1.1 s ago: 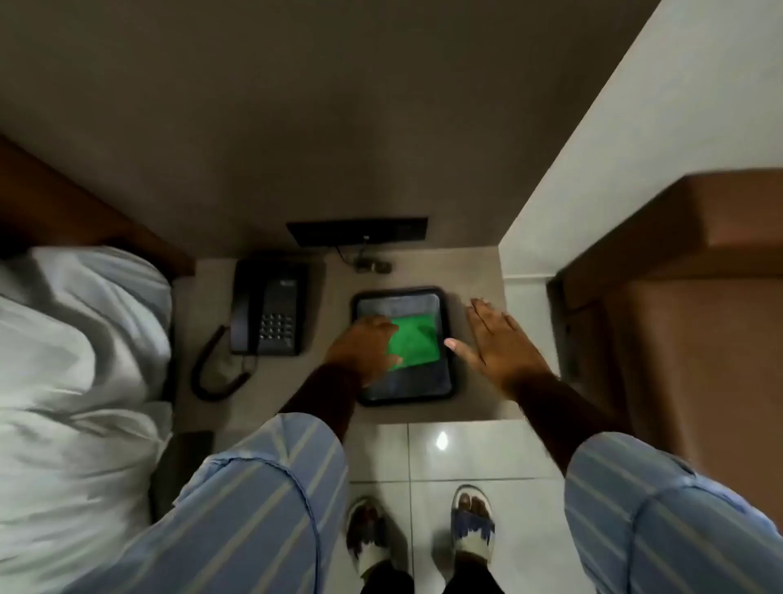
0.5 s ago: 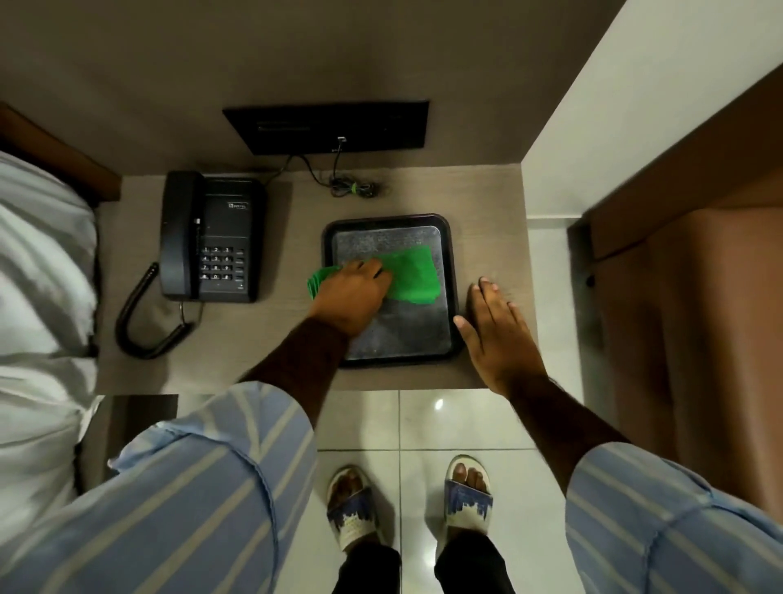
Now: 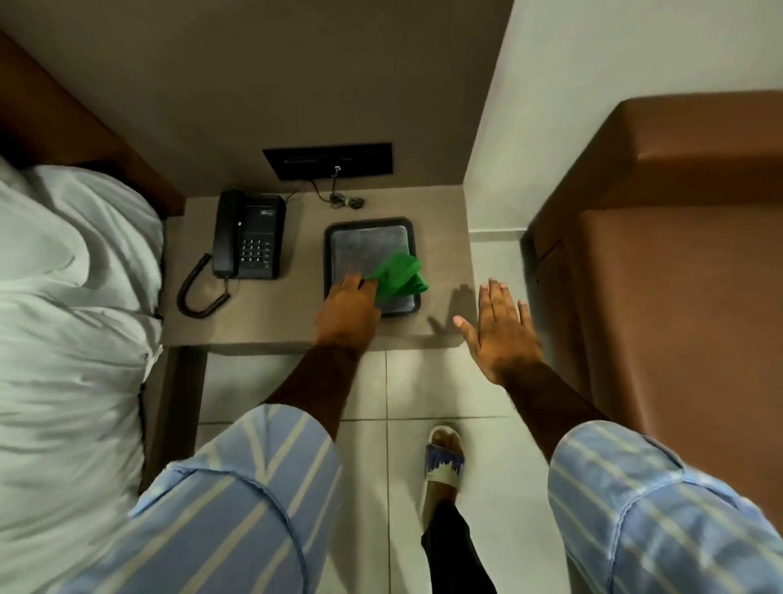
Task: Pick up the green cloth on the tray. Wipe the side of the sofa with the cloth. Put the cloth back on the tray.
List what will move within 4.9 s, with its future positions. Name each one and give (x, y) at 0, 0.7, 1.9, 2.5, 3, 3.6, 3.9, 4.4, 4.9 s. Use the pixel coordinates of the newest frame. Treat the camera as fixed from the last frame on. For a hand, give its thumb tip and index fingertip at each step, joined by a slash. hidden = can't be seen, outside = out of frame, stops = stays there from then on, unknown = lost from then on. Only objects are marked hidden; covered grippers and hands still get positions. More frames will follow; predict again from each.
green cloth: (385, 280) (513, 520) (579, 457) (586, 508) (596, 541) (578, 447) (565, 514) (409, 325) (377, 261)
left hand: (376, 304)/(372, 285) (510, 531)/(504, 515) (582, 465)/(578, 453) (596, 529)/(587, 512) (603, 563)/(599, 550) (579, 464)/(572, 450) (562, 518)/(559, 506) (388, 346)/(393, 329) (364, 281)/(373, 253)
right hand: (459, 316)/(486, 283) (629, 536)/(659, 500) (651, 522)/(681, 493) (652, 524)/(682, 494) (654, 524)/(683, 494) (652, 523)/(681, 493) (649, 524)/(680, 491) (492, 355)/(517, 303) (428, 285)/(441, 259)

